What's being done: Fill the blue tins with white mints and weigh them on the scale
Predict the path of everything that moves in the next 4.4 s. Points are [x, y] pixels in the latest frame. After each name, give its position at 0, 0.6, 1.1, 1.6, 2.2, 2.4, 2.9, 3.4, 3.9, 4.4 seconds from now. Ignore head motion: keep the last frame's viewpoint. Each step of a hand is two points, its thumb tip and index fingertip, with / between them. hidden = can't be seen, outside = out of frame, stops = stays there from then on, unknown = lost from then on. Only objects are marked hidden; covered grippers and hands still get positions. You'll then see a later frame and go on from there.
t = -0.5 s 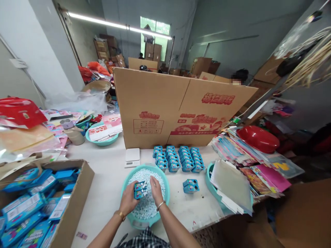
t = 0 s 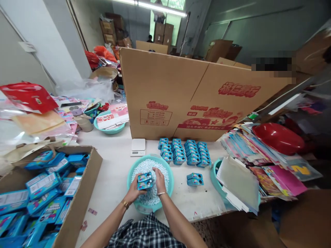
pair of blue tins: [145, 181] [144, 187] [166, 194] [194, 198] [196, 190] stops
blue tin: hidden hidden hidden hidden hidden hidden hidden hidden [84, 184] [154, 188]
left hand: [146, 193]/[143, 174] [143, 198]/[143, 176] [167, 205]/[168, 177] [182, 205]/[178, 190] [158, 200]/[151, 192] unknown
right hand: [156, 168]/[151, 169] [162, 176]/[160, 171] [168, 203]/[177, 181] [199, 205]/[201, 192] [205, 201]/[212, 191] [190, 209]/[189, 204] [64, 215]/[57, 209] [70, 200]/[61, 196] [80, 191]/[83, 179] [155, 181]/[151, 182]

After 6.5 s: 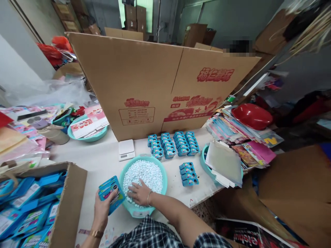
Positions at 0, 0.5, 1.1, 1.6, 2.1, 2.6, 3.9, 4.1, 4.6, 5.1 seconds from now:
blue tin: [109, 187] [136, 178] [142, 176] [134, 185] [133, 182] [134, 179] [139, 180] [136, 182] [136, 178] [136, 177]
blue tin: [113, 196] [137, 183] [144, 182] [137, 190] [136, 187] [137, 185] [141, 186] [139, 186] [139, 184] [139, 183]
left hand: [118, 189]/[111, 186] [138, 186]/[134, 174] [142, 185]/[140, 174] [141, 188]/[132, 179] [139, 188]/[131, 178] [139, 189]/[132, 177] [137, 187]/[137, 177] [138, 188]/[135, 177] [140, 183]/[132, 173] [140, 183]/[133, 173]
right hand: [133, 202]/[127, 195] [146, 177]/[144, 172] [148, 167]/[147, 168] [141, 169]/[140, 170] [140, 168]/[139, 170] [141, 170]/[140, 173] [144, 169]/[144, 168] [143, 168]/[142, 171] [142, 166]/[141, 168] [141, 166]/[140, 169]

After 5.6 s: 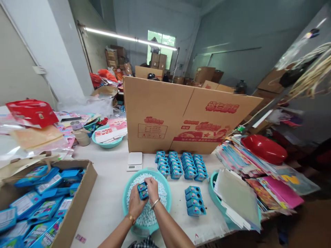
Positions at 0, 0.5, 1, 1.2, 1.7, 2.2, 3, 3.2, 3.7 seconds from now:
blue tin: [142, 187] [140, 190] [136, 190] [135, 189] [140, 191] [143, 194] [147, 197] [145, 203] [112, 218]
blue tin: [144, 195] [141, 198] [135, 198] [134, 198] [139, 198] [142, 202] [148, 205] [147, 211] [113, 231]
left hand: [146, 195]/[140, 183] [145, 203]/[139, 186] [139, 204]/[135, 186] [138, 203]/[135, 184] [142, 204]/[139, 186] [141, 211]/[141, 190] [151, 217]/[145, 194] [151, 221]/[142, 198] [118, 236]/[108, 216]
right hand: [146, 178]/[145, 180] [148, 179]/[145, 180] [145, 199]/[145, 191] [145, 194]/[145, 193] [155, 177]/[154, 179] [157, 180]/[156, 182] [149, 192]/[150, 188] [154, 193]/[155, 190] [125, 238]/outside

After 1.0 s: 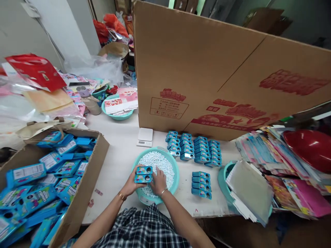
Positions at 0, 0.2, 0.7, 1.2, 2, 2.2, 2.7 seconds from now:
blue tin: [144, 170] [143, 171] [148, 170] [151, 174] [155, 178] [153, 182] [120, 196]
blue tin: [143, 178] [142, 180] [147, 177] [149, 181] [155, 185] [154, 190] [121, 208]
left hand: [146, 184]/[144, 166] [146, 185]/[143, 166] [149, 183]/[147, 165] [148, 189]/[149, 169] [158, 195]/[153, 174] [158, 200]/[150, 177] [126, 213]/[116, 193]
right hand: [152, 177]/[153, 169] [153, 172]/[153, 170] [165, 162]/[163, 162] [167, 164]/[166, 166] [157, 174]/[158, 168] [163, 176]/[164, 172] [133, 206]/[135, 214]

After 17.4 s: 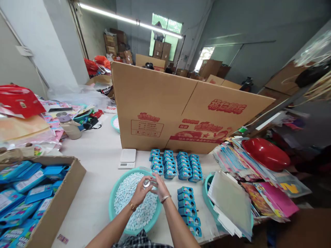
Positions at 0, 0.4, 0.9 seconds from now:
small clear jar: [147, 184] [148, 190] [144, 196]
left hand: [152, 184]/[152, 180] [129, 190]/[124, 180] [97, 228]/[95, 218]
right hand: [156, 174]/[154, 174] [150, 180]/[146, 184] [145, 186]/[142, 191]

